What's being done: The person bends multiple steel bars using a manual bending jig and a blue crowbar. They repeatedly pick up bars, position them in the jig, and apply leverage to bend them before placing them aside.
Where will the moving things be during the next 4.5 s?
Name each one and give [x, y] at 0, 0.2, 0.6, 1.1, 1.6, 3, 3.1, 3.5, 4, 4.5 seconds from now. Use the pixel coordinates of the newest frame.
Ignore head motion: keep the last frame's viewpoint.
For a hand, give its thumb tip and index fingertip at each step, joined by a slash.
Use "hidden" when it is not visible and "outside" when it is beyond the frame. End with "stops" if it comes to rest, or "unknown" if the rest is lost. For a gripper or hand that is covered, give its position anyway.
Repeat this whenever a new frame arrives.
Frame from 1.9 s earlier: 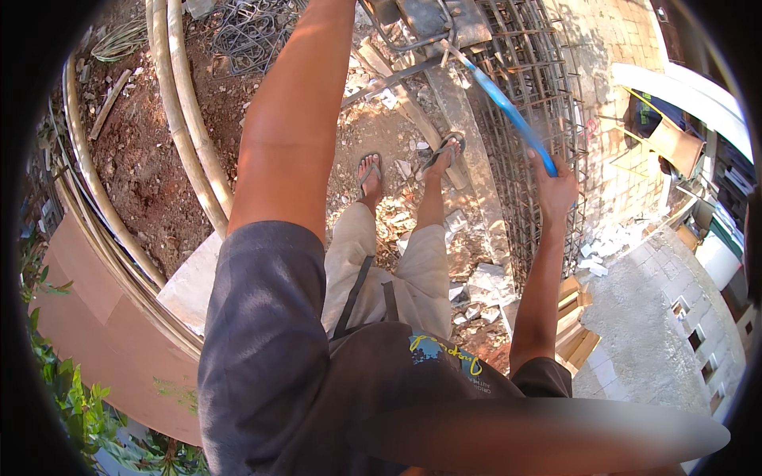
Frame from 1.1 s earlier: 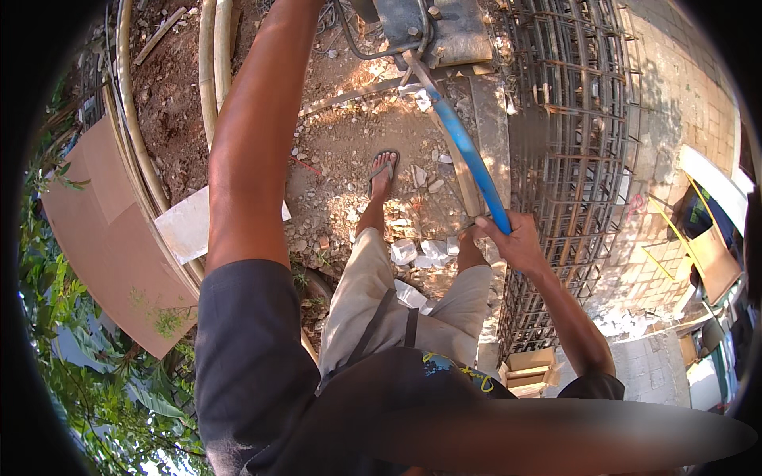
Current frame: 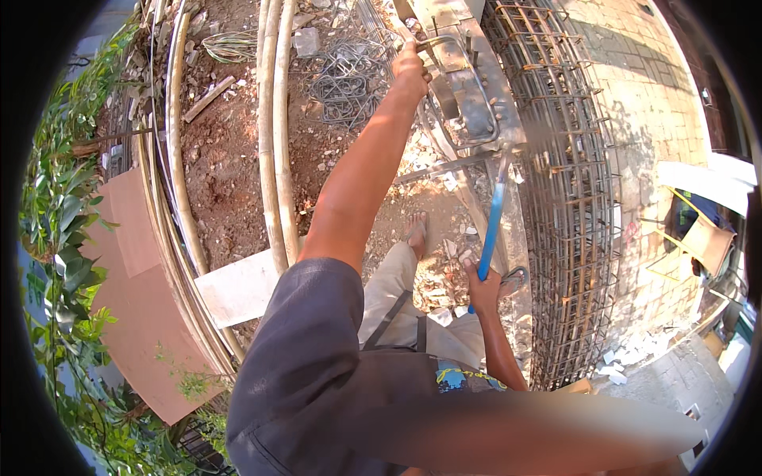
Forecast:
blue crowbar: [493, 226] [546, 264] [512, 294] [543, 288] [443, 289] outside outside outside outside outside
bent steel stirrup: [458, 89] [443, 106] hidden hidden hidden hidden hidden hidden hidden hidden
left hand: [412, 38]/[417, 54] [419, 60]/[432, 82] [241, 79]/[276, 80] [351, 280]/[353, 260] [367, 313]/[373, 307] outside outside unknown
right hand: [466, 264]/[471, 282] [519, 282]/[519, 301] [490, 298]/[489, 315] [516, 276]/[517, 293] [509, 211]/[512, 207] outside outside outside outside outside

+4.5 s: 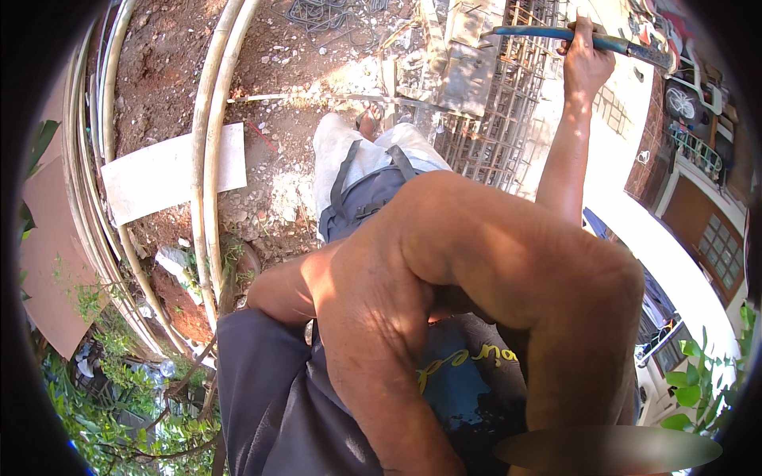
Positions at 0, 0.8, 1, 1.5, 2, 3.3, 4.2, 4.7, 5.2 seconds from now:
blue crowbar: [583, 39] [572, 23] [577, 37] [546, 20] [529, 22] [529, 22] [529, 22] [529, 22] hidden
left hand: [420, 467]/[444, 401] [414, 471]/[436, 376] [409, 471]/[427, 371] [421, 400]/[363, 324] [269, 186]/[271, 187] [268, 119]/[254, 118] [340, 88]/[347, 77] outside outside
right hand: [573, 14]/[568, 24] [583, 2]/[576, 14] [578, 15]/[569, 26] [535, 1]/[530, 11] [525, 129]/[519, 123] [379, 68]/[371, 60] [375, 112]/[371, 112] [360, 20]/[361, 26] outside

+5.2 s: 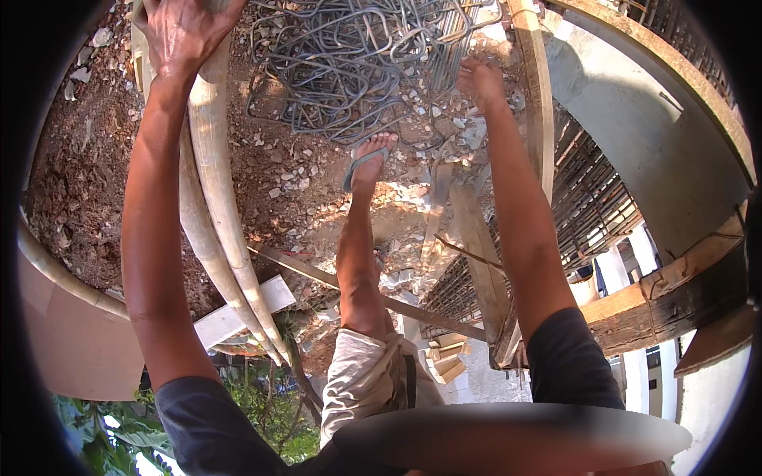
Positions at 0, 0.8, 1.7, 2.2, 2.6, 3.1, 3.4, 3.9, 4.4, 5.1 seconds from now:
bent steel stirrup: [458, 26] [465, 28] [332, 99] outside hidden hidden hidden hidden hidden hidden
bent steel stirrup: hidden hidden outside outside [446, 1] [439, 16] outside hidden hidden hidden
bent steel stirrup: hidden hidden hidden hidden hidden hidden hidden [413, 62] [401, 99] [290, 137]
right hand: [466, 60]/[472, 56] [452, 34]/[460, 31] [367, 144]/[372, 123] outside [415, 16]/[433, 15] outside outside [430, 57]/[442, 71] [421, 84]/[423, 77] [304, 136]/[317, 111]

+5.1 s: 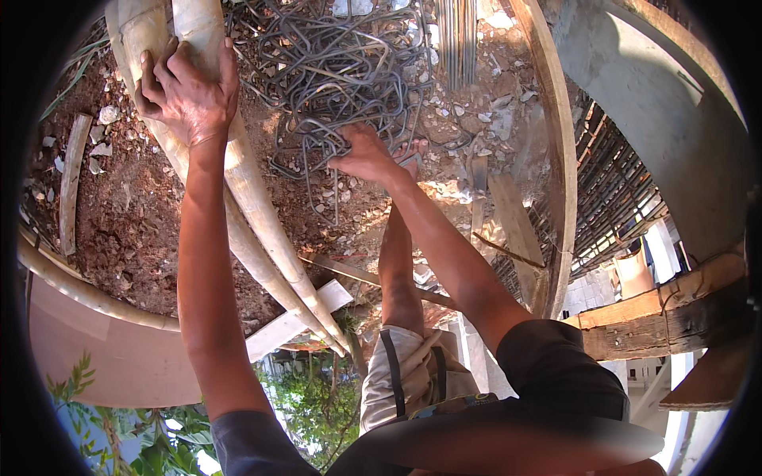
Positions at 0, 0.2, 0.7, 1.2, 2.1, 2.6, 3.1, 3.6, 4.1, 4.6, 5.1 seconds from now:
bundle of straight steel bars: [457, 42] [457, 42] [457, 42] [442, 26] [448, 34] [448, 34] [448, 37] [422, 56] [499, 263] [486, 375] [504, 394]
left hand: [231, 42]/[184, 44] [230, 45]/[182, 46] [230, 52]/[173, 47] [232, 52]/[175, 47] [222, 54]/[167, 52] [224, 55]/[171, 50] [231, 50]/[180, 43] [230, 44]/[183, 39] [227, 45]/[185, 29] [488, 253]/[470, 240] [487, 233]/[483, 235]
right hand: [334, 162]/[342, 134] [428, 53]/[450, 43] [423, 47]/[477, 22] [428, 57]/[475, 27] [444, 41]/[478, 29] [445, 35]/[474, 26] [455, 38]/[476, 33] [439, 35]/[441, 43] [483, 285]/[491, 286] [473, 349]/[474, 349] [472, 332]/[471, 328]

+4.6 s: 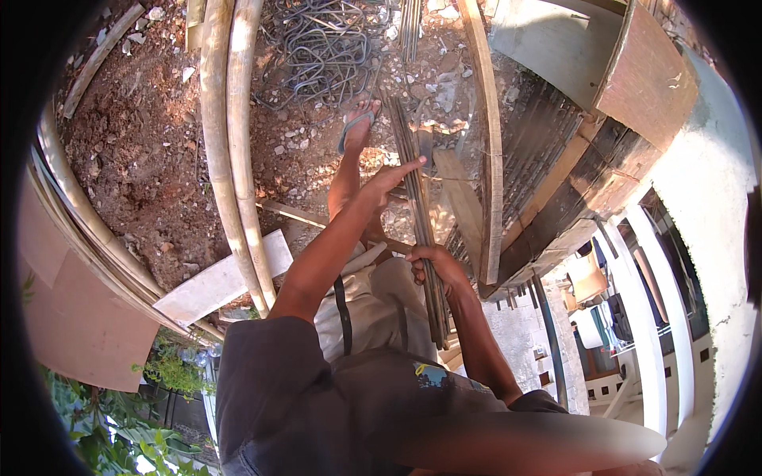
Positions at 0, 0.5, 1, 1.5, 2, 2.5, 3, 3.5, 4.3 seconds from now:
bundle of straight steel bars: [419, 214] [418, 202] [436, 306] [578, 331] [610, 174] [696, 189] [686, 205] [679, 260] [595, 444]
single straight steel bar: hidden hidden hidden hidden hidden hidden hidden [576, 110] [550, 238]
left hand: [424, 163]/[409, 169] [424, 157]/[421, 161] [445, 261]/[434, 267] [581, 282]/[570, 268] [548, 228]/[530, 210] [599, 166]/[566, 137] [543, 157]/[533, 126] [547, 159]/[534, 136] [518, 138]/[474, 90]
right hand: [411, 251]/[412, 256] [409, 233]/[409, 234] [426, 345]/[428, 319] [451, 305]/[459, 296] [443, 236]/[451, 224] [545, 128]/[541, 113] [489, 152]/[486, 133] [506, 164]/[503, 158] [467, 298]/[462, 303]

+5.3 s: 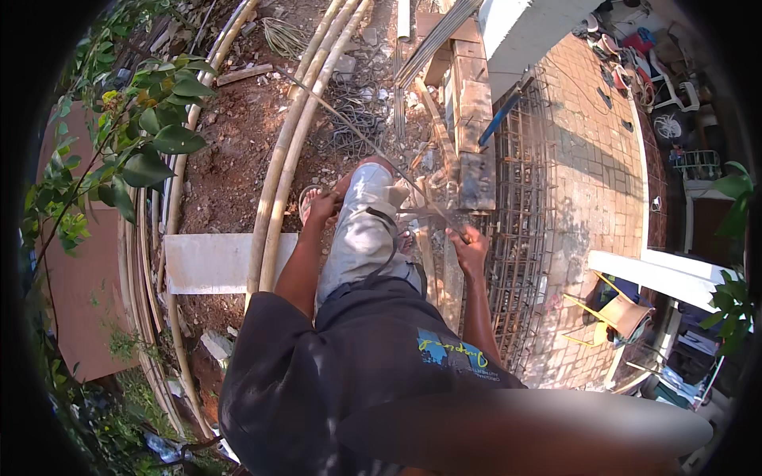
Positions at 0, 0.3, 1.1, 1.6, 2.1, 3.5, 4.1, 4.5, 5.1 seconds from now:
blue crowbar: [502, 113] [502, 113] [502, 113] [502, 113] [500, 112] [482, 307] [472, 301] [471, 291] [471, 293]
single straight steel bar: [371, 145] [376, 168] [271, 120] [305, 193] [359, 156] [477, 186] stops
left hand: [337, 195]/[338, 193] [319, 216]/[319, 222] [309, 168]/[313, 162] [297, 240]/[298, 245] [345, 242]/[345, 241] [484, 219]/[478, 212] [479, 253]/[474, 252] [477, 252]/[469, 255] [476, 253]/[468, 256]
right hand: [449, 233]/[460, 246] [440, 246]/[448, 254] [461, 278]/[466, 280] [444, 279]/[442, 296] [491, 107]/[508, 106] [483, 283]/[477, 288] [477, 273]/[471, 280] stops

